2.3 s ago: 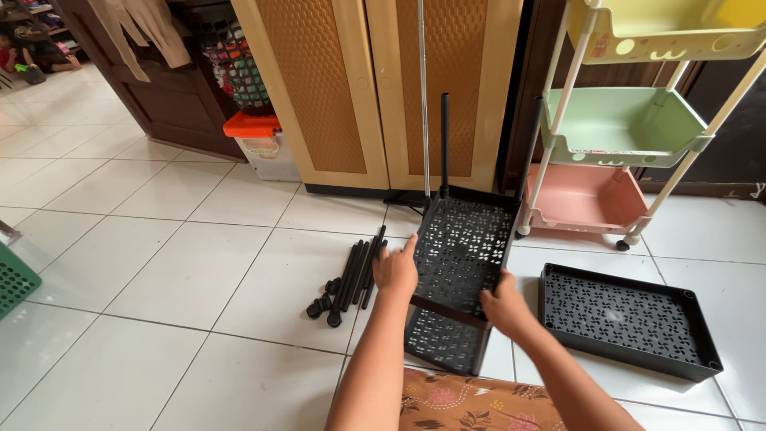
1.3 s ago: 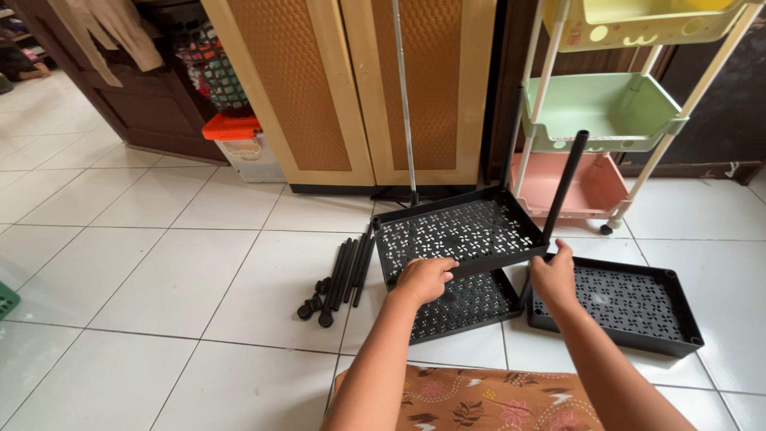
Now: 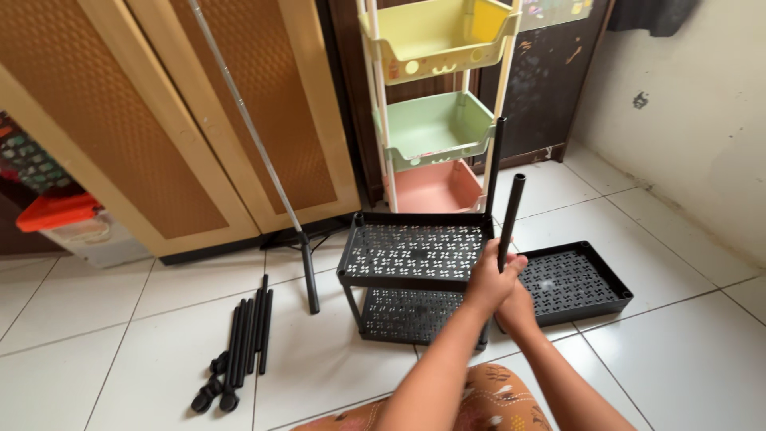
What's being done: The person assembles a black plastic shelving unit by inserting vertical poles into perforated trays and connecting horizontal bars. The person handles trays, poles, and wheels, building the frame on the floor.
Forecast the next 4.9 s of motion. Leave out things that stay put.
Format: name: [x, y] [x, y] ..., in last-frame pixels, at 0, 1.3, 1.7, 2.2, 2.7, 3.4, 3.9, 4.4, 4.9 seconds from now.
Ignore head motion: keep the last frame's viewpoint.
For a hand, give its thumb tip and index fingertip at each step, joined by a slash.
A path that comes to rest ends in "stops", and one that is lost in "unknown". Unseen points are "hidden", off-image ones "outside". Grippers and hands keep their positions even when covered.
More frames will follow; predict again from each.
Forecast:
black plastic pole: [510, 223] [495, 222] [488, 212] [420, 198] [292, 257] [272, 319] [269, 316] [263, 330] [263, 330]
left hand: [525, 259]/[508, 244] [509, 235]/[495, 266] [501, 215]/[501, 249] [425, 226]/[418, 224] [300, 284]/[292, 270] [281, 345]/[278, 336] [284, 346]/[282, 334] [308, 293]/[303, 281] [412, 299]/[404, 297]
right hand: [487, 283]/[492, 276] [479, 293]/[477, 282] [476, 289]/[477, 276] [439, 264]/[438, 232] [309, 323]/[307, 275] [304, 353]/[295, 331] [300, 347]/[286, 325] [314, 300]/[309, 271] [446, 281]/[451, 247]

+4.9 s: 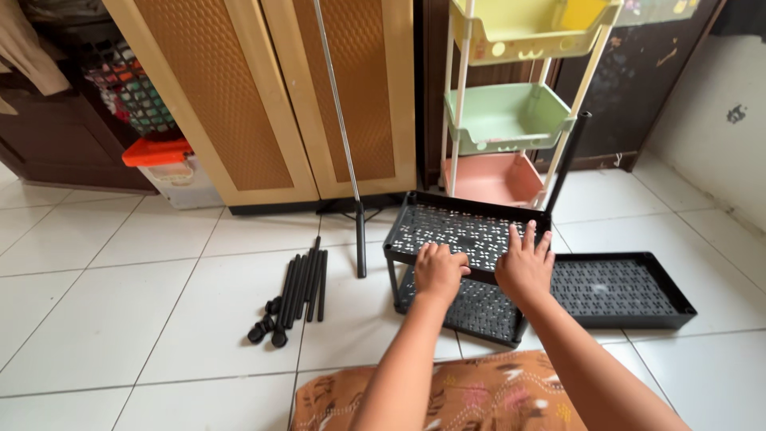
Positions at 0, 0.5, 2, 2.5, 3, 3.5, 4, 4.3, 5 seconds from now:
black two-tier shelf frame: [463, 263] [422, 283] [401, 304] [401, 304] [401, 302] [401, 305] [413, 297] [408, 295] [447, 281]
black plastic pole: [567, 164] [499, 169] [489, 172] [491, 172] [490, 170] [473, 175] [464, 167] [453, 181] [364, 213]
left hand: [471, 268]/[464, 265] [443, 301]/[435, 293] [491, 205]/[487, 196] [496, 206]/[488, 194] [491, 211]/[487, 201] [488, 205]/[480, 201] [479, 211]/[472, 206] [444, 222]/[435, 221] [369, 248]/[359, 253]
right hand: [506, 257]/[516, 225] [482, 228]/[496, 210] [487, 244]/[493, 212] [490, 248]/[498, 213] [489, 247]/[491, 226] [490, 250]/[496, 217] [492, 247]/[498, 216] [472, 241]/[473, 213] [391, 262]/[398, 248]

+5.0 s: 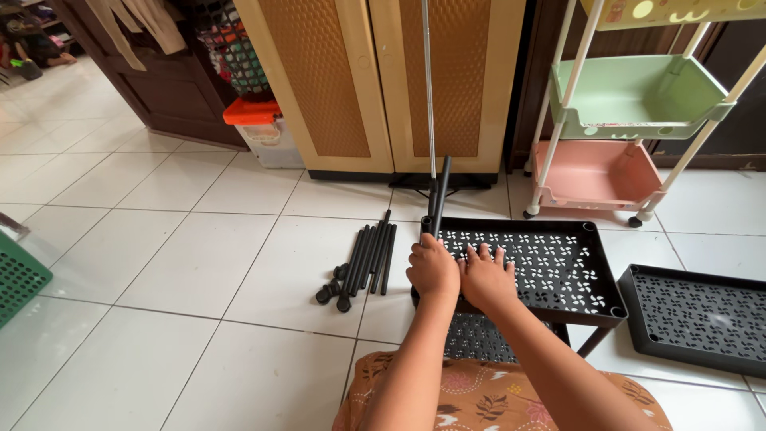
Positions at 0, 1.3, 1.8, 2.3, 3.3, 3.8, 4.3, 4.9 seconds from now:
black two-tier shelf frame: [518, 290] [530, 288] [530, 288] [530, 288] [556, 279] [599, 274] [535, 271] [505, 253]
black plastic pole: [439, 206] [385, 207] [382, 263] [391, 264] stops
left hand: [440, 243]/[429, 247] [388, 240]/[378, 237] [373, 295]/[362, 273] [373, 302]/[364, 278] [474, 258]/[475, 263] [510, 231]/[517, 204] [506, 239]/[537, 214] [518, 279]/[529, 255]
right hand: [461, 262]/[471, 247] [404, 246]/[404, 218] [394, 292]/[394, 263] [394, 295]/[395, 265] [461, 243]/[475, 216] [533, 215]/[561, 186] [587, 212]/[573, 226] [560, 244]/[551, 244]

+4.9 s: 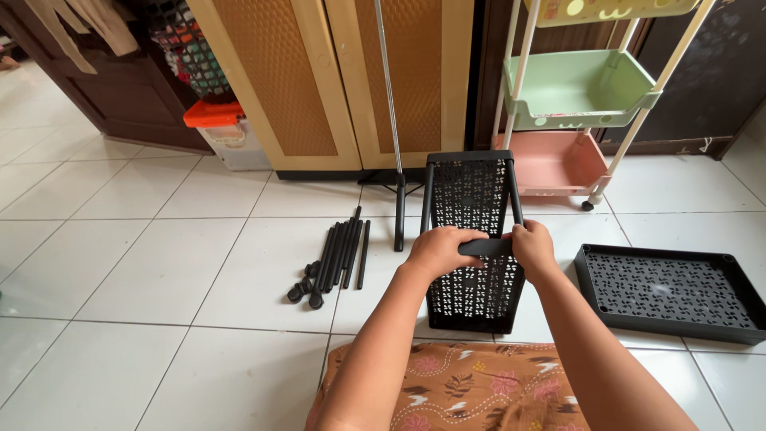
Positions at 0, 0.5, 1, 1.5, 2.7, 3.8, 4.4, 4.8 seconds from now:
left hand: [478, 261]/[487, 237] [432, 224]/[426, 227] [433, 224]/[429, 231] [435, 228]/[427, 229] [444, 221]/[437, 213] [528, 239]/[526, 242] [526, 232]/[519, 235] [526, 229]/[520, 236]
right hand: [517, 227]/[509, 228] [455, 241]/[456, 235] [447, 246]/[453, 253] [447, 246]/[454, 253] [517, 240]/[527, 235] [513, 240]/[524, 224] stops

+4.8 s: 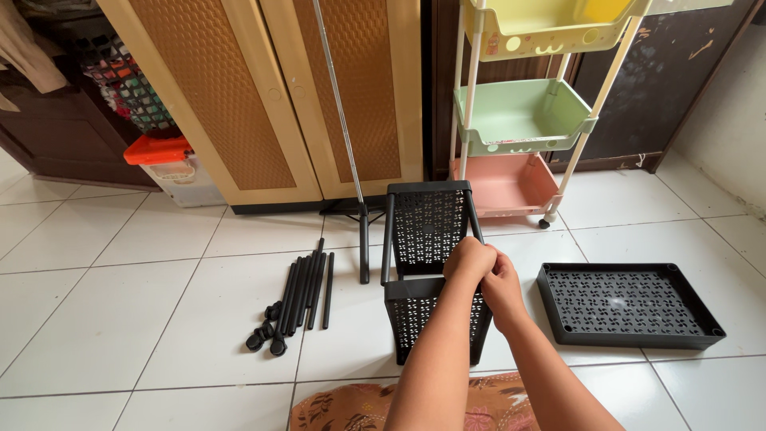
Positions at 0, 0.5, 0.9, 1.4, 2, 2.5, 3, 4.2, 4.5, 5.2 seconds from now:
black two-tier shelf frame: [433, 272] [432, 272] [433, 273] [430, 277] [429, 274] [428, 274] [426, 273] [428, 277] [426, 278] [463, 277]
left hand: [487, 253]/[483, 259] [486, 252]/[483, 259] [481, 242]/[488, 248] [477, 223]/[485, 238] [478, 226]/[484, 240] [478, 225]/[483, 236] [479, 228]/[484, 238] [485, 237]/[495, 244] [482, 260]/[480, 265] [445, 275]/[450, 267]
right hand: [476, 260]/[483, 246] [476, 263]/[488, 246] [473, 263]/[488, 244] [477, 273]/[491, 249] [477, 272]/[493, 248] [473, 269]/[493, 246] [471, 269]/[494, 250] [483, 286]/[493, 262] [488, 286]/[493, 272] [452, 294]/[459, 265]

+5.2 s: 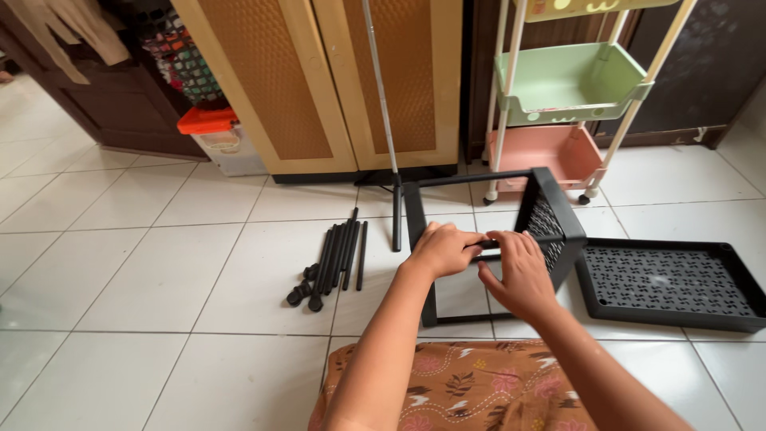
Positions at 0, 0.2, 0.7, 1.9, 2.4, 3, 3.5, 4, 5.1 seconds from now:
black two-tier shelf frame: [493, 248] [491, 250] [492, 252] [488, 251] [483, 251] [487, 256] [480, 255] stops
left hand: [475, 246]/[480, 238] [430, 222]/[419, 211] [422, 222]/[408, 230] [417, 220]/[409, 229] [418, 220]/[409, 229] [469, 225]/[470, 217] [556, 257]/[549, 255] [559, 260]/[548, 262] [574, 266]/[549, 263]
right hand: [482, 264]/[490, 235] [461, 271]/[473, 242] [430, 267]/[443, 256] [432, 266]/[443, 250] [529, 221]/[537, 204] [551, 225]/[557, 201] [557, 221]/[556, 203] stops

